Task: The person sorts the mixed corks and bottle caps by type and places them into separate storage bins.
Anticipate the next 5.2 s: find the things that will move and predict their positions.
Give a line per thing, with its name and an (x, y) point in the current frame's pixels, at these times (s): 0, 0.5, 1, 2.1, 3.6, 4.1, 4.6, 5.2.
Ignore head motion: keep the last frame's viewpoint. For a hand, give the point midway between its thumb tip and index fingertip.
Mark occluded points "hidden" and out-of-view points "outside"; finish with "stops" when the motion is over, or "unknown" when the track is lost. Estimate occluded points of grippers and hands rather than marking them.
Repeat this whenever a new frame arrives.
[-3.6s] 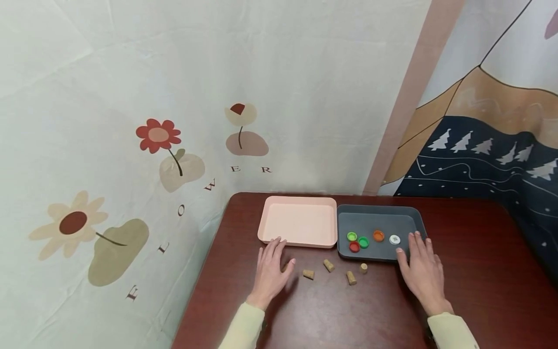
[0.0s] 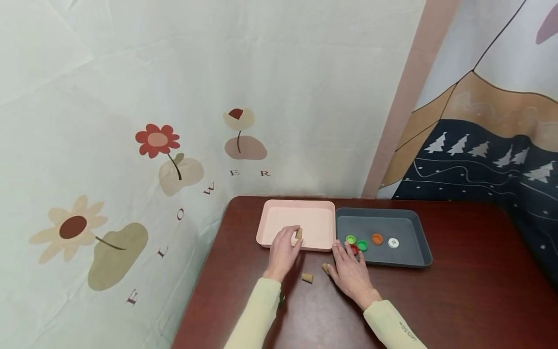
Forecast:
tan cork: (299, 234) (304, 229) (307, 232) stops
tan cork: (307, 277) (307, 277) (307, 277) (307, 277) (307, 277) (310, 278) (307, 280) (297, 268)
left hand: (293, 234) (298, 229) (301, 233) (264, 231) (302, 270) (304, 281) (300, 280) (290, 268)

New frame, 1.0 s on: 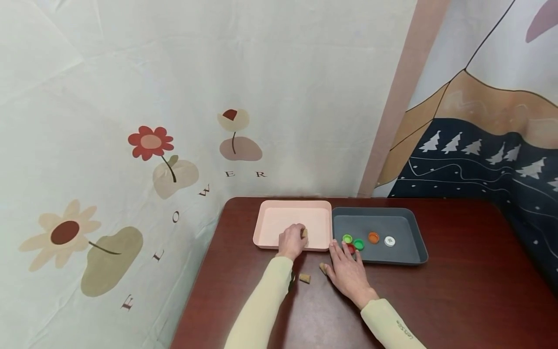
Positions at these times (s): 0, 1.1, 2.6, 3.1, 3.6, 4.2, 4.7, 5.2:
tan cork: (304, 278) (304, 278) (304, 278) (307, 278) (305, 280) (294, 268) (287, 250) (292, 228)
left hand: (298, 233) (261, 232) (300, 271) (302, 281) (298, 281) (288, 269) (280, 251) (286, 230)

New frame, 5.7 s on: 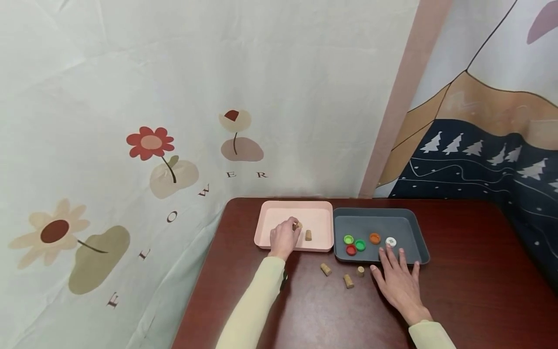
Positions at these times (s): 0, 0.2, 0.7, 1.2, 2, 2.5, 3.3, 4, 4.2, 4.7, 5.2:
tan cork: (297, 225) (297, 227) (296, 236) (296, 246) stops
tan cork: (348, 281) (348, 281) (348, 281) (348, 281) (348, 281) (348, 281) (347, 284) (347, 286) (345, 282) (342, 257) (335, 245)
left hand: (292, 226) (291, 228) (293, 230) (276, 224) (256, 235) stops

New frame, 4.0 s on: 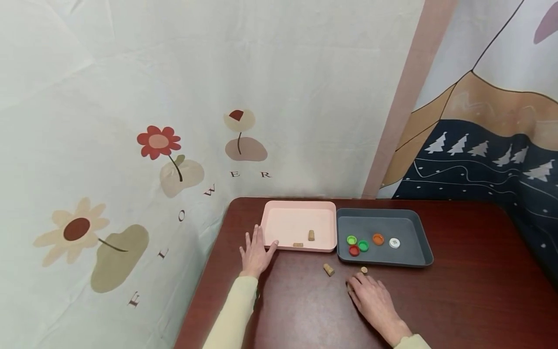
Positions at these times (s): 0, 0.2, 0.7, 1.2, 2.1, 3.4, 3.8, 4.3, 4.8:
tan cork: (350, 286) (348, 282) (345, 257) (338, 245) (324, 240) stops
right hand: (341, 288) (338, 284) (337, 260) (329, 247) (315, 241) (330, 233) (341, 240) (350, 252) (361, 267)

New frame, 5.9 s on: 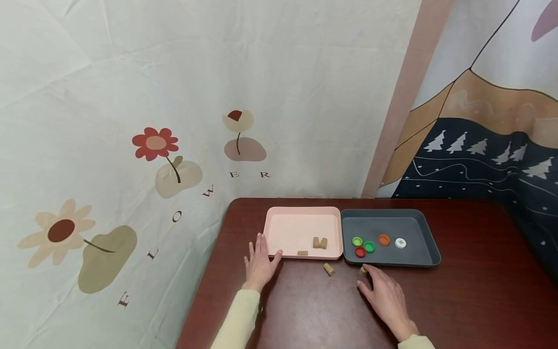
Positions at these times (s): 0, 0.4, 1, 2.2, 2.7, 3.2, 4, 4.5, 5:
tan cork: (363, 270) (361, 274) (361, 277) (349, 260) (335, 246) (328, 234) (321, 231) stops
right hand: (355, 275) (354, 280) (355, 279) (344, 261) (330, 245) (321, 233) (314, 231) (319, 229) (325, 245)

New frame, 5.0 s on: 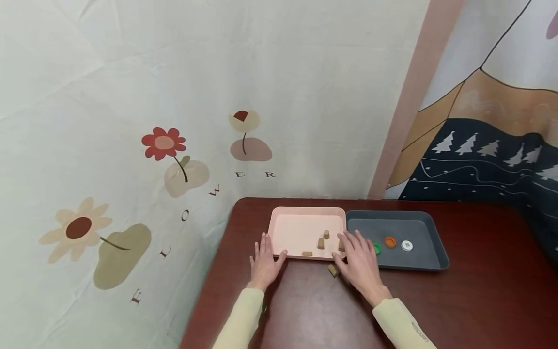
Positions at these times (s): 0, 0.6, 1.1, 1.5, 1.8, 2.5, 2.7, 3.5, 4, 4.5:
tan cork: (333, 270) (333, 270) (333, 270) (332, 270) (331, 271) (332, 270) (332, 271) (336, 269) (337, 260) (336, 247)
right hand: (330, 246) (329, 264) (323, 271) (324, 273) (323, 274) (325, 273) (326, 274) (329, 272) (330, 262) (330, 247)

